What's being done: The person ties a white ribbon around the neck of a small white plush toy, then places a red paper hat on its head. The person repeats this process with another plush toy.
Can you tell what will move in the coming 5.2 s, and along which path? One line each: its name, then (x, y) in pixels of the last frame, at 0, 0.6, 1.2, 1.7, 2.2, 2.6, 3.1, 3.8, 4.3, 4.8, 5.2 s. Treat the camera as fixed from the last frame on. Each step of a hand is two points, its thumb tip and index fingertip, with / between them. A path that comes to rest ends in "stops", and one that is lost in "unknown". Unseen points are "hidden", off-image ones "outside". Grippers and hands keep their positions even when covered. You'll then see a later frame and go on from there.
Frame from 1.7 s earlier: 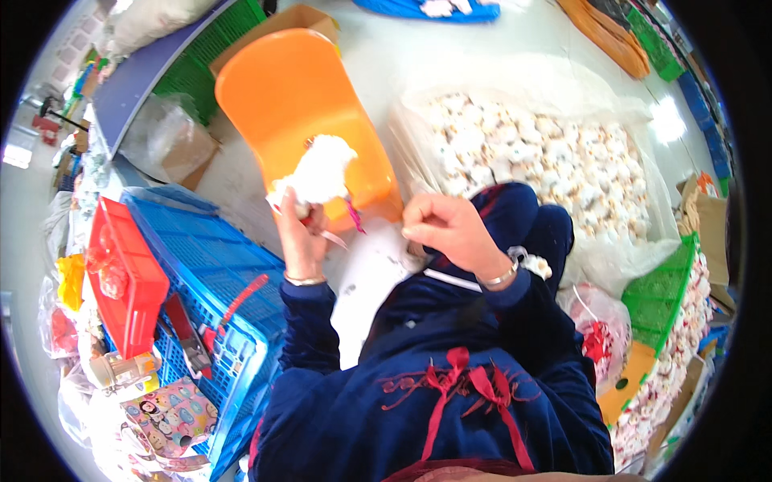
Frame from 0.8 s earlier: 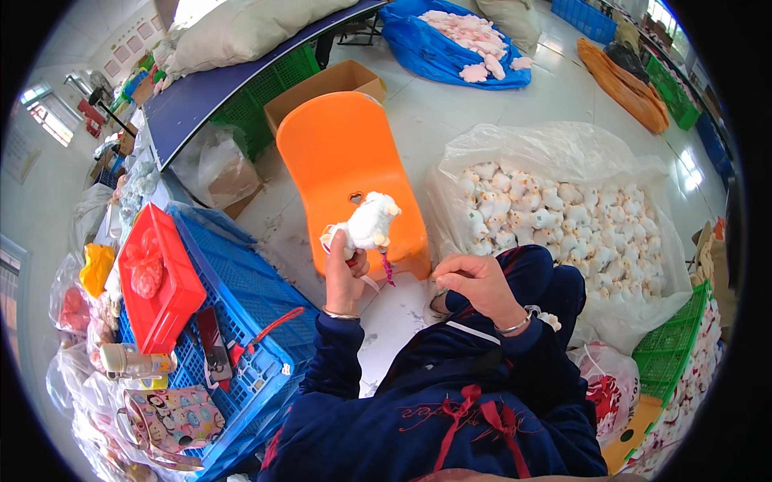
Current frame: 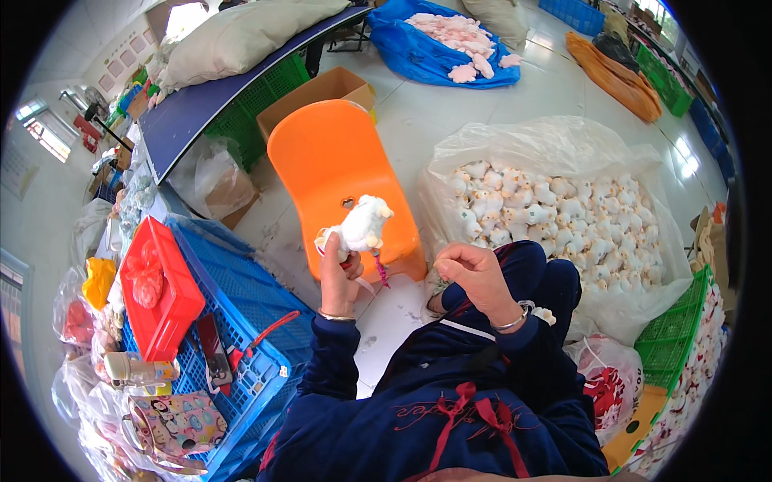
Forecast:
small white plush toy: (359, 227) (369, 224) (366, 225) (399, 236) (393, 236) (381, 236) (359, 239) (475, 258) (527, 271) (536, 273) (532, 285)
red piece with white ribbon: (362, 282) (369, 281) (368, 281) (354, 251) (347, 249) (336, 253) (347, 280) (434, 264) (498, 271) (516, 275) (554, 230)
left hand: (331, 232)/(349, 234) (340, 228)/(359, 232) (339, 231)/(357, 233) (378, 241)/(384, 242) (371, 240)/(379, 243) (356, 241)/(365, 241) (335, 244)/(347, 243) (475, 283)/(470, 259) (517, 291)/(517, 271) (529, 290)/(530, 282) (547, 243)/(554, 249)
right hand: (441, 265)/(441, 270) (451, 263)/(447, 265) (449, 265)/(443, 263) (418, 300)/(418, 303) (414, 294)/(399, 287) (417, 289)/(409, 280) (400, 290)/(398, 287) (479, 293)/(487, 262) (514, 301)/(535, 267) (527, 303)/(547, 279) (526, 314)/(542, 289)

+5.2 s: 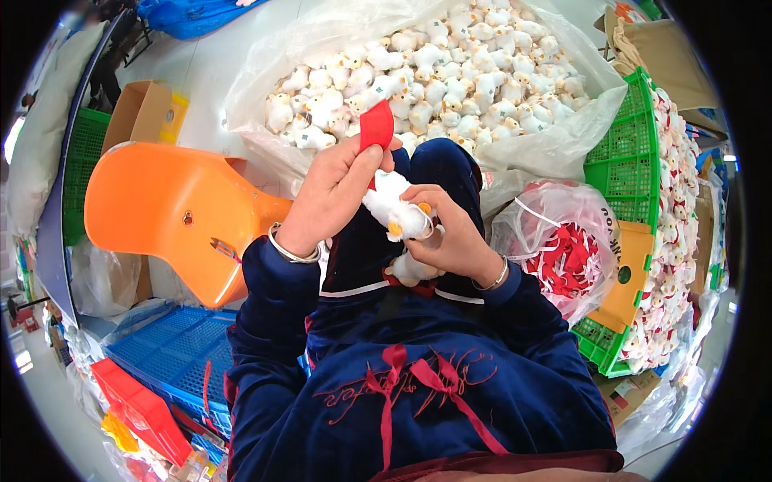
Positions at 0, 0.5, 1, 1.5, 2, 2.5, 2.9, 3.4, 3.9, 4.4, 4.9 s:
small white plush toy: (394, 204) (396, 210) (382, 194) (389, 198) (385, 201) (396, 199) (416, 188) (409, 190) stops
red piece with white ribbon: (376, 127) (394, 145) (414, 172) (416, 184) (415, 182) (372, 204) (390, 192) (439, 173) (432, 177) (425, 175) (412, 188)
left hand: (372, 155)/(393, 150) (379, 174)/(386, 160) (395, 212)/(392, 189) (391, 204)/(395, 189) (379, 210)/(371, 203) (395, 208)/(381, 199) (406, 195)/(394, 189) (399, 191)/(385, 193) (406, 194)/(393, 194) (408, 188)/(402, 187) (411, 181)/(409, 182)
right hand: (407, 241)/(409, 203) (406, 243)/(410, 202) (450, 175)/(437, 168) (417, 176)/(410, 179) (407, 185)/(408, 185) (419, 188)/(424, 192) (436, 179)/(443, 182) (427, 181)/(432, 183) (419, 190)/(424, 191) (421, 185)/(421, 182) (419, 191)/(418, 188)

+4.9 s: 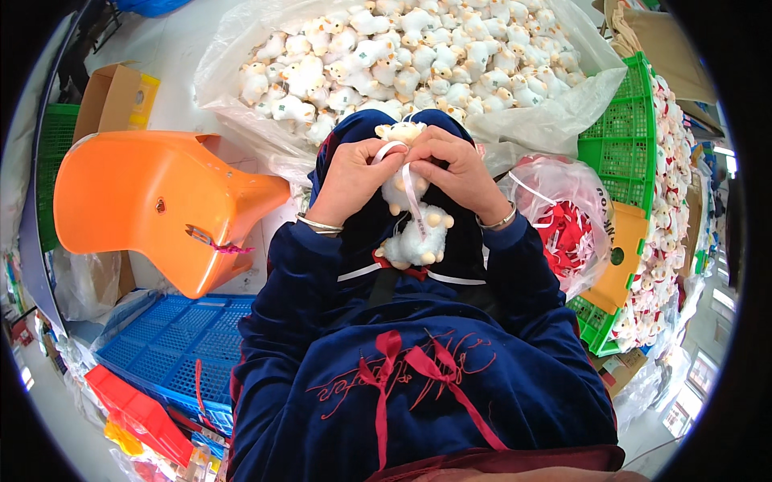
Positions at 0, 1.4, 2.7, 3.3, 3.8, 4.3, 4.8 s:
left hand: (403, 155)/(401, 156) (407, 155)/(413, 145) (404, 157)/(410, 147) (388, 165)/(381, 164) (404, 169)/(406, 160) (405, 166)/(401, 165) (405, 162)/(403, 158)
right hand: (413, 166)/(411, 164) (446, 153)/(435, 156) (415, 153)/(417, 151) (436, 126)/(437, 145) (402, 163)/(401, 150) (411, 161)/(413, 154) (419, 156)/(416, 155)

